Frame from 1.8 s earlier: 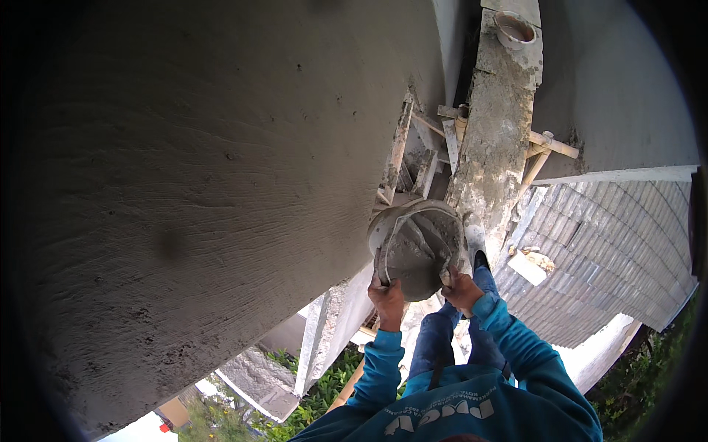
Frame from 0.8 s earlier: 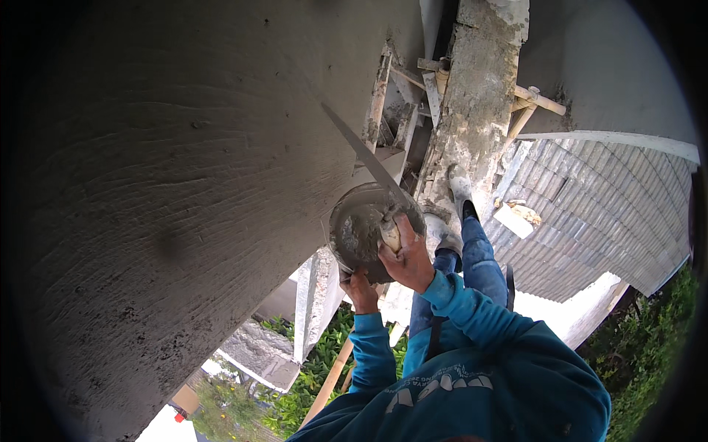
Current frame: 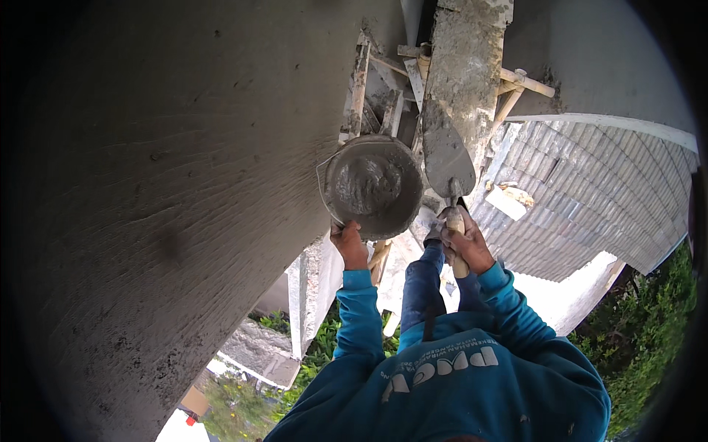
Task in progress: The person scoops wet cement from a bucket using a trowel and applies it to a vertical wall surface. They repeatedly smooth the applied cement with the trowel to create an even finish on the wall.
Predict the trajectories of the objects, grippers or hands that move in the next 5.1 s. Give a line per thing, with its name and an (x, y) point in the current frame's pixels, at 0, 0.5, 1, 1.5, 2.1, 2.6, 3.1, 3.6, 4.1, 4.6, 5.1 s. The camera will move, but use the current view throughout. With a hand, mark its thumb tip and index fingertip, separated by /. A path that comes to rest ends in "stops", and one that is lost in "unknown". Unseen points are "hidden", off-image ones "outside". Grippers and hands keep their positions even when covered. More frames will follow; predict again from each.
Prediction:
grey cement bucket: (373, 187) (365, 212) (387, 186) (394, 156) (412, 106) (410, 74) (398, 82) (393, 98) (390, 81) (434, 22) outside
wooden-handled trowel: (452, 185) (413, 102) (421, 186) (437, 185) (432, 131) (428, 105) (499, 69) (461, 46) (477, 57) outside outside
left hand: (354, 223)/(345, 207) (352, 248)/(345, 238) (371, 225)/(349, 198) (377, 200)/(351, 174) (391, 139)/(381, 128) (392, 100)/(381, 91) (385, 99)/(374, 98) (377, 112)/(370, 113) (378, 93)/(375, 98) (424, 31)/(408, 31) outside
right hand: (442, 229)/(441, 215) (388, 154)/(391, 132) (432, 223)/(432, 200) (445, 206)/(446, 202) (451, 166)/(447, 142) (449, 135)/(444, 117) (507, 86)/(510, 86) (468, 64)/(470, 57) (482, 74)/(485, 68) (538, 9)/(543, 6) outside

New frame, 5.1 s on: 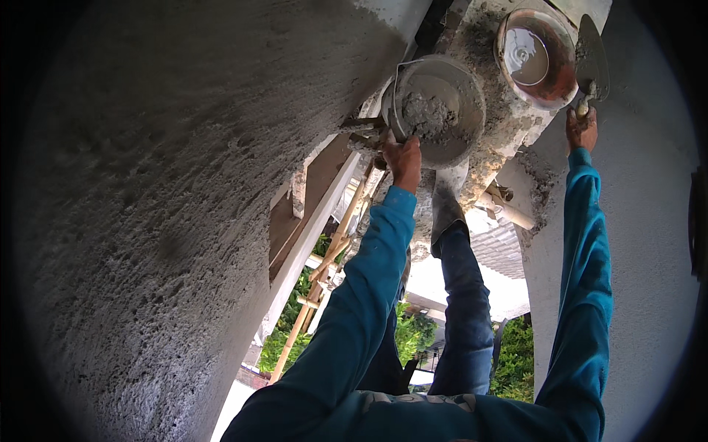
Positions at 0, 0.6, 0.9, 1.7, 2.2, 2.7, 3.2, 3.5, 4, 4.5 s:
grey cement bucket: (435, 112) (435, 119) (434, 123) (412, 134) (413, 129) (406, 140) (383, 189) (371, 225) (344, 262) (317, 262)
wooden-handled trowel: (590, 75) (591, 100) (589, 108) (592, 133) (574, 160) (589, 145) (550, 130) (544, 157) (412, 264) (355, 272)
orange water bucket: (537, 59) (540, 60) (542, 62) (526, 100) (484, 156) (533, 89) (516, 80) (493, 122) stops
left hand: (416, 139)/(407, 124) (415, 147)/(406, 134) (411, 154)/(402, 137) (394, 163)/(384, 146) (403, 155)/(394, 143) (390, 178)/(380, 162) (368, 230)/(358, 211) (359, 262)/(348, 243) (343, 291)/(325, 272) (323, 291)/(325, 277)
right hand: (571, 109)/(588, 107) (564, 105)/(580, 113) (562, 98)/(570, 103) (563, 139)/(569, 139) (539, 184)/(554, 192) (562, 138)/(560, 136) (535, 122)/(527, 123) (530, 182)/(532, 176) (427, 280)/(405, 258) (389, 292)/(359, 276)

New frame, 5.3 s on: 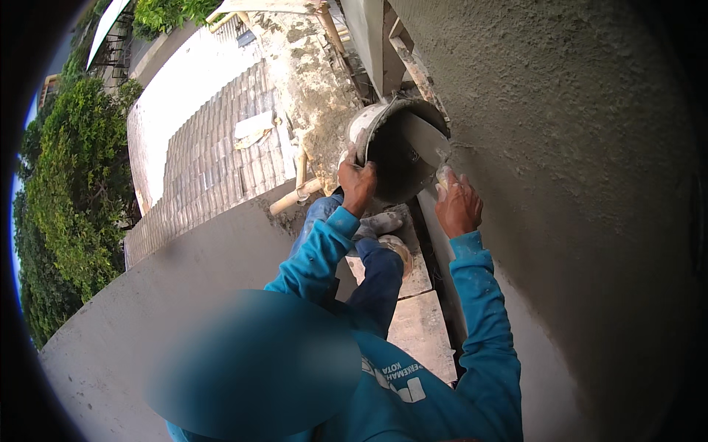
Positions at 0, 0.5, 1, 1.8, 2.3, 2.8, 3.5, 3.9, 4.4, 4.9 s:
grey cement bucket: (400, 149) (364, 137) (353, 125) (333, 109) (331, 111) (300, 144) (316, 140) (321, 124) (314, 128) (311, 112)
wooden-handled trowel: (434, 151) (373, 160) (382, 131) (379, 123) (362, 118) (347, 143) (359, 126) (349, 133) (410, 88) (349, 124)
left hand: (369, 162)/(360, 141) (343, 160)/(341, 152) (333, 156)/(321, 136) (326, 141)/(304, 112) (316, 140)/(312, 134) (290, 167)/(285, 163) (304, 168)/(294, 161) (301, 157)/(295, 149) (302, 160)/(292, 155) (298, 146)/(290, 138)
right hand: (439, 190)/(443, 174) (388, 196)/(392, 177) (400, 145)/(401, 134) (392, 134)/(395, 120) (381, 148)/(385, 136) (371, 142)/(377, 128) (384, 149)/(378, 132) (383, 146)/(387, 125) (441, 122)/(447, 92) (382, 138)/(391, 118)

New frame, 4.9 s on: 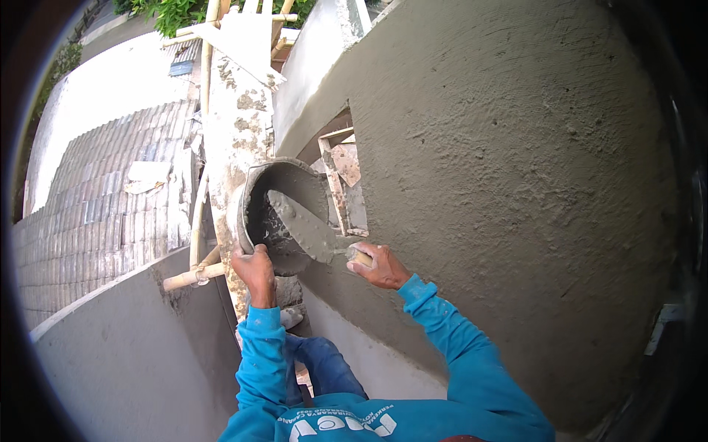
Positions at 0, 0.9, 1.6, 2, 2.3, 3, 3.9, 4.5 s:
grey cement bucket: (281, 215) (281, 203) (263, 192) (264, 203) (242, 215) (263, 202) (284, 217) (273, 194)
wooden-handled trowel: (319, 241) (311, 225) (382, 186) (288, 228) (358, 158) (283, 221) (334, 225) (416, 108)
left hand: (262, 247)/(248, 233) (262, 234)/(243, 218) (249, 217)/(232, 208) (246, 227)/(235, 218) (227, 233)/(216, 230) (245, 221)/(237, 217) (271, 251)/(255, 224) (254, 219)/(238, 208)
right hand: (354, 263)/(356, 244) (334, 247)/(337, 229) (403, 203)/(408, 186) (314, 249)/(317, 231) (369, 172)/(370, 170) (302, 243)/(305, 231) (349, 241)/(347, 225) (436, 129)/(437, 119)

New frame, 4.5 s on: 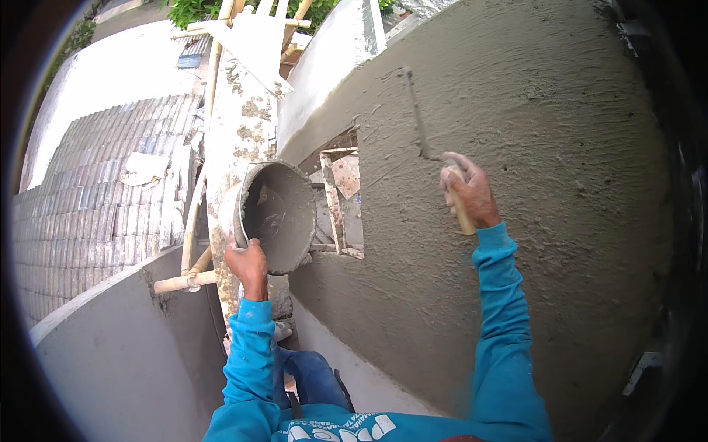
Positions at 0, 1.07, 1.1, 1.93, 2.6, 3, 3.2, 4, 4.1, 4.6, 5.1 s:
grey cement bucket: (272, 218) (319, 178) (325, 177) (349, 171) (326, 140) (305, 113) (307, 107) (334, 80) (321, 82) (236, 163) (195, 256)
wooden-handled trowel: (426, 146) (384, 207) (424, 206) (383, 199) (378, 148) (542, 17) (538, 49) (367, 113) (406, 91) (515, 3) (555, 1)
left hand: (252, 242)/(236, 229) (297, 208)/(281, 189) (297, 205)/(281, 187) (322, 206)/(314, 156) (304, 165)/(278, 151) (287, 136)/(259, 131) (286, 131)/(255, 122) (315, 105)/(285, 86) (306, 104)/(272, 96) (219, 191)/(201, 182) (180, 284)/(168, 273)
right hand: (445, 172)/(445, 158) (424, 239)/(423, 220) (450, 231)/(443, 214) (394, 223)/(393, 204) (407, 188)/(416, 167) (546, 28)/(545, 35) (549, 66)/(546, 68) (404, 140)/(407, 124) (439, 104)/(438, 103) (532, 5)/(532, 14) (559, 5)/(569, 15)

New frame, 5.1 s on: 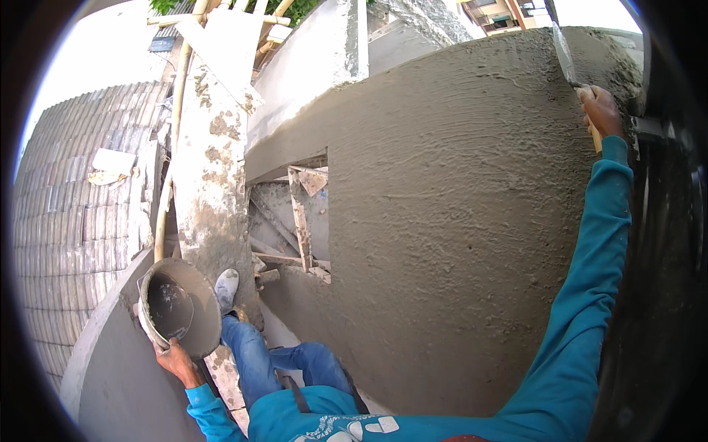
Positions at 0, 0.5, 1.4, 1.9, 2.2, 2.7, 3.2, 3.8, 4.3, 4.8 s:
grey cement bucket: (180, 308) (186, 287) (293, 212) (285, 211) (266, 205) (285, 199) (320, 191) (288, 160) (197, 262) (178, 327)
wooden-handled trowel: (573, 80) (466, 73) (305, 239) (320, 236) (450, 186) (539, 185) (346, 214) (427, 161) (559, 73) (557, 81)
left hand: (173, 338)/(158, 327) (176, 326)/(161, 310) (266, 247)/(240, 209) (256, 245)/(232, 224) (246, 241)/(225, 223) (261, 236)/(231, 213) (312, 237)/(273, 189) (262, 201)/(227, 174) (184, 299)/(170, 284) (174, 360)/(158, 350)
right hand: (577, 88)/(582, 95) (483, 81)/(485, 79) (323, 265)/(322, 247) (343, 278)/(352, 257) (476, 210)/(470, 200) (553, 215)/(544, 195) (369, 244)/(368, 223) (455, 182)/(452, 164) (573, 86)/(564, 87) (567, 85)/(565, 92)

